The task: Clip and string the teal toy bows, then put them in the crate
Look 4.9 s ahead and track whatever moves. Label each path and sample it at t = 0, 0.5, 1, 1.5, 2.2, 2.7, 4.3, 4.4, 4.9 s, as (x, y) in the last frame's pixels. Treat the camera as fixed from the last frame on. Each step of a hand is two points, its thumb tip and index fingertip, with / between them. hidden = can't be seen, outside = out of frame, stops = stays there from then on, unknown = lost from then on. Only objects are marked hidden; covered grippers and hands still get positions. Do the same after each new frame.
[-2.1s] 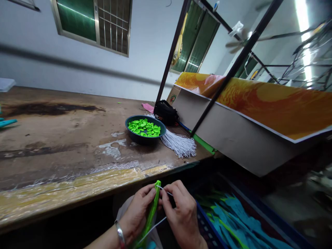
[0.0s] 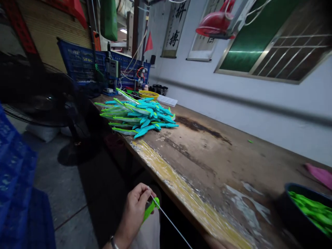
teal and green toy bow: (150, 210) outside outside outside (129, 247) (130, 239) outside outside (136, 225)
white bow string: (172, 224) (157, 198) outside (131, 237) (131, 237) (132, 236) (141, 248) (142, 248) (147, 230)
left hand: (152, 188)/(153, 196) (153, 206)/(153, 201) (107, 190)/(110, 187) (85, 199)/(88, 202) (89, 200)/(95, 205) (102, 181)/(110, 192) (123, 248)/(134, 238) (124, 247)/(135, 240) (134, 234)/(139, 227)
right hand: (175, 216)/(176, 204) (158, 202)/(158, 213) outside outside outside/(129, 247) (126, 247)/(130, 243) (152, 232)/outside (153, 231)/outside (155, 238)/outside

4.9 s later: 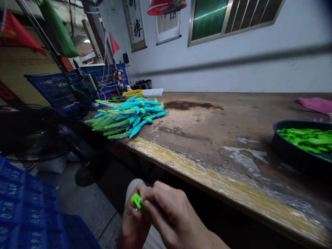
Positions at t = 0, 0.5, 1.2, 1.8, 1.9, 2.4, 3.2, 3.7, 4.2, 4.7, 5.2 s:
teal and green toy bow: (138, 203) (145, 193) (149, 186) (164, 213) (167, 214) (166, 214) (165, 202) (165, 195) (175, 221) (176, 226) outside
white bow string: (141, 201) hidden hidden (165, 186) (169, 185) (176, 206) (179, 206) (182, 206) (185, 213) (177, 193) (195, 231)
left hand: (135, 209)/(143, 204) (144, 194)/(146, 182) (153, 189)/(152, 176) (163, 186)/(166, 188) (165, 187)/(167, 189) (166, 188)/(169, 193) (166, 190)/(169, 198) (171, 190)/(172, 195) (175, 191)/(174, 197) (176, 192)/(175, 197) (177, 194)/(178, 201)
right hand: (148, 204)/(144, 214) (148, 199)/(142, 190) (154, 187)/(149, 191) (170, 194)/(166, 201) (171, 192)/(164, 200) (171, 182)/(170, 190) (166, 203)/(170, 212) (177, 189)/(170, 193) (186, 188)/(178, 189) (180, 204)/(175, 207) (174, 191)/(182, 198)

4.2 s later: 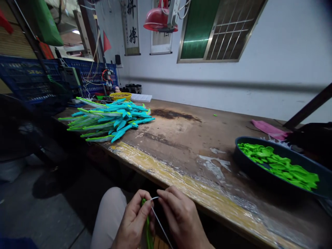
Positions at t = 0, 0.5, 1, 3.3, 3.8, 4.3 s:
teal and green toy bow: (149, 232) (149, 237) outside hidden hidden outside
white bow string: (160, 223) (154, 202) (167, 241) hidden hidden (178, 241)
right hand: (163, 197)/(155, 197) (156, 213)/(151, 217) (151, 200)/(158, 207) unknown

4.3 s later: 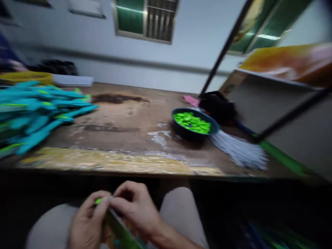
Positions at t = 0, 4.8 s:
teal and green toy bow: (123, 234) (5, 143)
left hand: (109, 194)/(108, 197) outside
right hand: (104, 203)/(107, 202) (174, 104)/(170, 109)

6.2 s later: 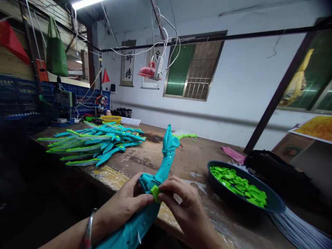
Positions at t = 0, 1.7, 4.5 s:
teal and green toy bow: (148, 197) (152, 196) (132, 207)
white bow string: hidden (194, 120) (67, 149)
left hand: (158, 197)/(158, 184) (153, 190)/(149, 181) (125, 204)/(140, 201)
right hand: (158, 192)/(158, 197) (156, 202)/(156, 188) (199, 175)/(206, 176)

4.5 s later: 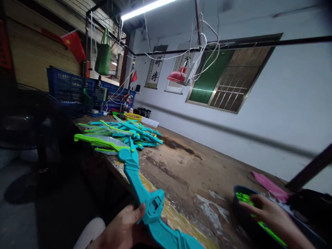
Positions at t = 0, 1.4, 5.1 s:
small green plastic clip: (244, 199) (165, 226) hidden
right hand: (226, 198)/(235, 201) (165, 239)/(164, 225) outside

